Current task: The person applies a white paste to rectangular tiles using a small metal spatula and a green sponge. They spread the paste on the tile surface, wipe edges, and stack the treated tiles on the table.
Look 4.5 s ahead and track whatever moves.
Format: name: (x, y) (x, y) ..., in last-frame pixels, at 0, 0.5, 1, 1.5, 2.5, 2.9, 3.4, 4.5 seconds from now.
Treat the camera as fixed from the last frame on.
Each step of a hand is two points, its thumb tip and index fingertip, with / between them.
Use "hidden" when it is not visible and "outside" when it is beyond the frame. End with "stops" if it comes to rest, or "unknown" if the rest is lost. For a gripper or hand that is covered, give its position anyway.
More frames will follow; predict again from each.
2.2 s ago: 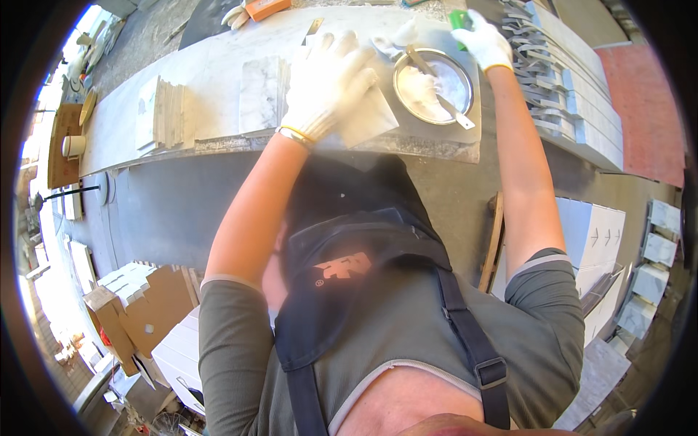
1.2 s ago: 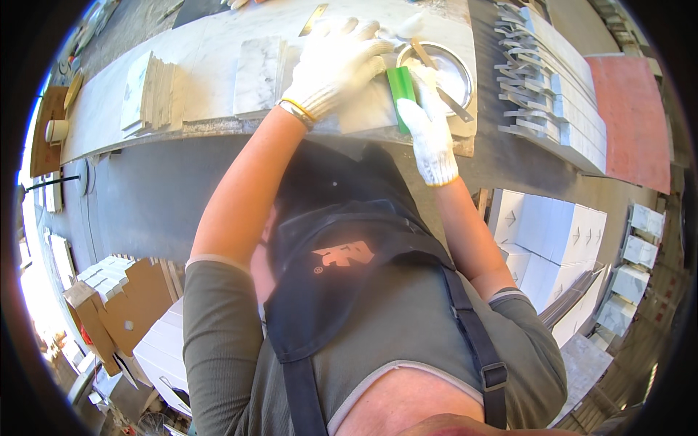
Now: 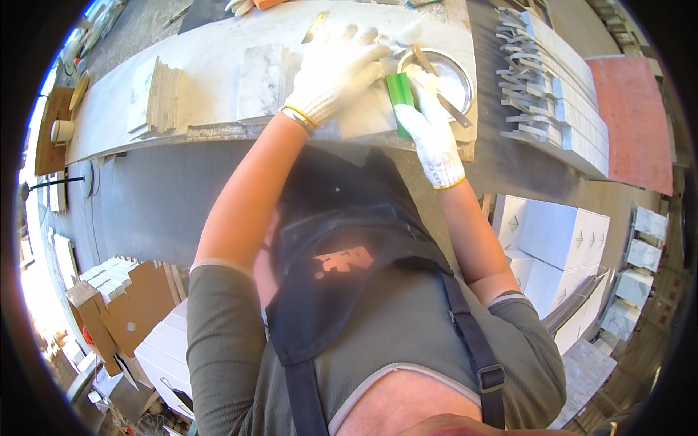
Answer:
green sanding sponge block: (401, 101) (408, 111) (403, 108) (401, 106) (412, 125) (417, 115) (408, 90) (409, 97)
left hand: (379, 70)/(384, 49) (379, 71)/(386, 50) (379, 70)/(386, 50) (377, 68)/(383, 49) (345, 119)/(393, 83) (367, 134)/(376, 76) (362, 133)/(361, 75) (373, 131)/(363, 67)
right hand: (399, 107)/(406, 74) (404, 121)/(408, 88) (400, 117)/(405, 84) (398, 113)/(402, 79) (423, 128)/(411, 104) (429, 118)/(423, 90) (404, 98)/(415, 68) (408, 99)/(415, 72)

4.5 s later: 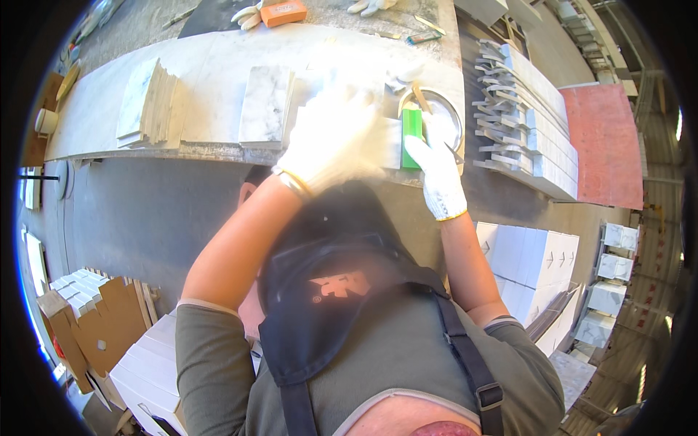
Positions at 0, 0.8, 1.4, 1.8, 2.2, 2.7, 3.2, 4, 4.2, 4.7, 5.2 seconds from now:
green sanding sponge block: (411, 135) (411, 136) (400, 139) (395, 143) (409, 145) (397, 145) (404, 142) (394, 136) (393, 144) (402, 149) (463, 72)
white marble tile: (360, 142) (357, 135) (348, 136) (347, 138) (348, 143) (347, 144) (346, 139) (337, 137) (339, 136) (339, 135) (342, 157)
left hand: (375, 166)/(372, 102) (369, 161)/(373, 106) (352, 165)/(360, 106) (350, 169)/(360, 108) (351, 171)/(365, 112) (351, 171)/(363, 110) (349, 168)/(361, 111) (349, 168)/(358, 110) (347, 165)/(357, 106) (344, 167)/(355, 108) (368, 213)/(354, 117)
right hand: (412, 138)/(417, 111) (410, 141)/(414, 114) (400, 143)/(407, 117) (393, 144)/(399, 121) (405, 146)/(413, 123) (396, 146)/(402, 126) (405, 144)/(413, 121) (395, 142)/(408, 117) (395, 142)/(399, 124) (408, 152)/(408, 131) (458, 73)/(470, 65)

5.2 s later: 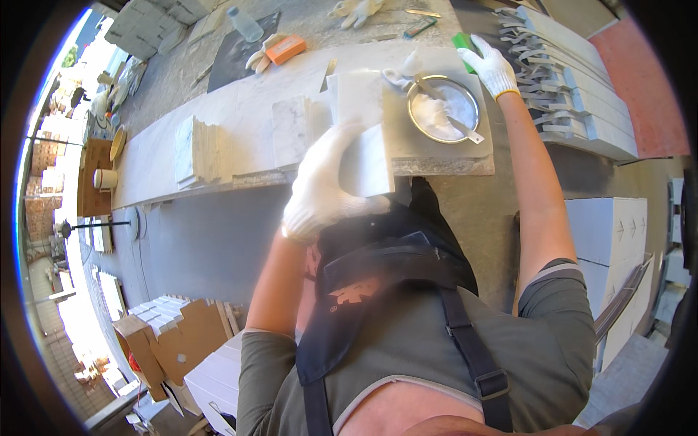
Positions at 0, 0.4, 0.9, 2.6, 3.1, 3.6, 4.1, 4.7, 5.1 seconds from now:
white marble tile: (365, 161) (366, 183) (374, 197) (357, 109) stops
white marble tile: (289, 132) (289, 132) (289, 132) (289, 131) (292, 134) (361, 164) (376, 153) (396, 193) (397, 203)
left hand: (385, 207)/(355, 125) (390, 233)/(363, 147) (379, 224)/(368, 169) (324, 112)/(289, 96) (315, 112)/(284, 101) (331, 145)/(336, 138) (361, 168)/(346, 134) (374, 194)/(374, 165) (386, 205)/(384, 174)
right hand: (459, 51)/(472, 40) (442, 94)/(435, 60) (395, 125)/(394, 84) (412, 196)/(408, 179) (407, 166)/(407, 150) (388, 139)/(389, 120) (397, 192)/(399, 156) (410, 169)/(410, 144) (379, 165)/(392, 120)

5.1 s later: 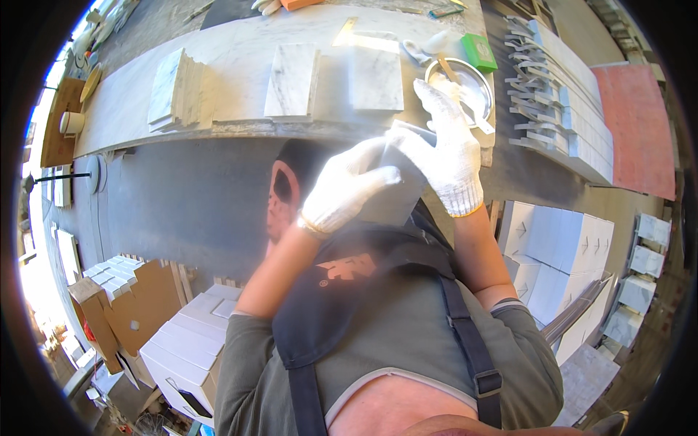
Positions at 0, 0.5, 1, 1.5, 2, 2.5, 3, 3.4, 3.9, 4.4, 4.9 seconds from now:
white marble tile: (398, 177) (418, 174) (431, 153) stops
small metal spatula blade: (481, 122) (472, 116) (475, 107) (471, 106) (480, 104) (483, 102) (475, 101) (486, 99) (490, 100) (492, 104) (495, 94)
left hand: (395, 176)/(394, 144) (415, 156)/(417, 144) (431, 141)/(426, 132) (436, 132)/(428, 127) stops
right hand: (395, 132)/(420, 89) (483, 117)/(497, 104) (486, 115)/(486, 109) (479, 109)/(471, 108) (490, 109)/(481, 106) (489, 113)/(482, 104) (476, 107)/(470, 103) (487, 109)/(479, 105) (488, 113)/(480, 106) (491, 117)/(484, 115) (469, 55)/(476, 50)

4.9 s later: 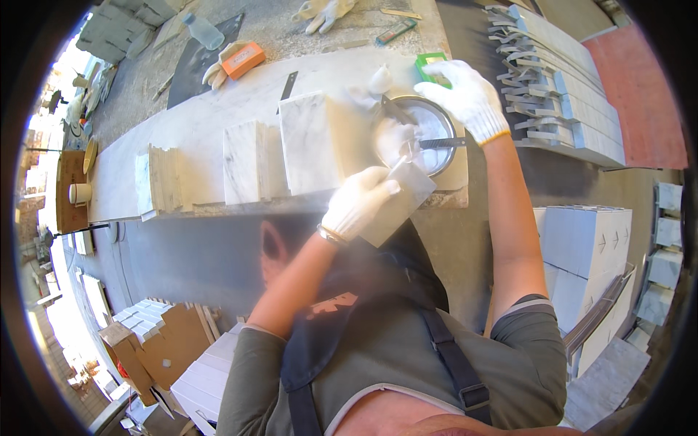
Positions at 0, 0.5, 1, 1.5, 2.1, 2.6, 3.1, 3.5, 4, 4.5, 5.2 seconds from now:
small metal spatula blade: (442, 143) (442, 143) (442, 143) (442, 143) (442, 143) (442, 143) (442, 143) (438, 149) (435, 147) (433, 154) (440, 161)
small white glue bottle: (380, 81) (418, 79) (447, 162) (445, 162) (447, 151) (392, 66) (384, 76) stops
left hand: (395, 186)/(389, 178) (396, 185)/(390, 178) (396, 184)/(391, 177) (396, 184)/(390, 177) (397, 184)/(390, 176) (395, 185)/(389, 177) (395, 184)/(390, 179) (394, 183)/(392, 176) (395, 185)/(390, 177) (394, 184)/(390, 177) (385, 164)/(402, 160)
right hand: (419, 86)/(431, 75) (414, 98)/(412, 80) (450, 175)/(441, 159) (448, 173)/(443, 155) (448, 161)/(442, 141) (394, 78)/(393, 61) (443, 106)/(448, 98) (453, 140)/(453, 127) (450, 138)/(445, 129) (454, 144)/(450, 135) (458, 163)/(454, 144)

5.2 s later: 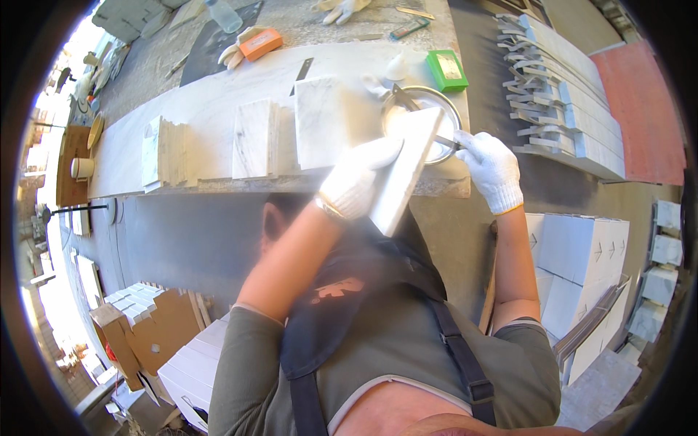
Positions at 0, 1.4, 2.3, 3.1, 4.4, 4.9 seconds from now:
white marble tile: (407, 170) (343, 137) (344, 138) (344, 137) (342, 125) (328, 126)
small metal spatula blade: (447, 143) (367, 156) (335, 164) (335, 163) (324, 166) (353, 196)
left hand: (394, 145)/(410, 144) (348, 111)/(349, 85) (347, 108)/(350, 85) (346, 108)/(350, 85) (324, 123)/(337, 94) (321, 135)/(322, 118)
right hand: (462, 154)/(459, 136) (411, 154)/(406, 138) (385, 168)/(383, 152) (387, 162)/(380, 145) (360, 164)/(355, 138) (402, 177)/(401, 137)

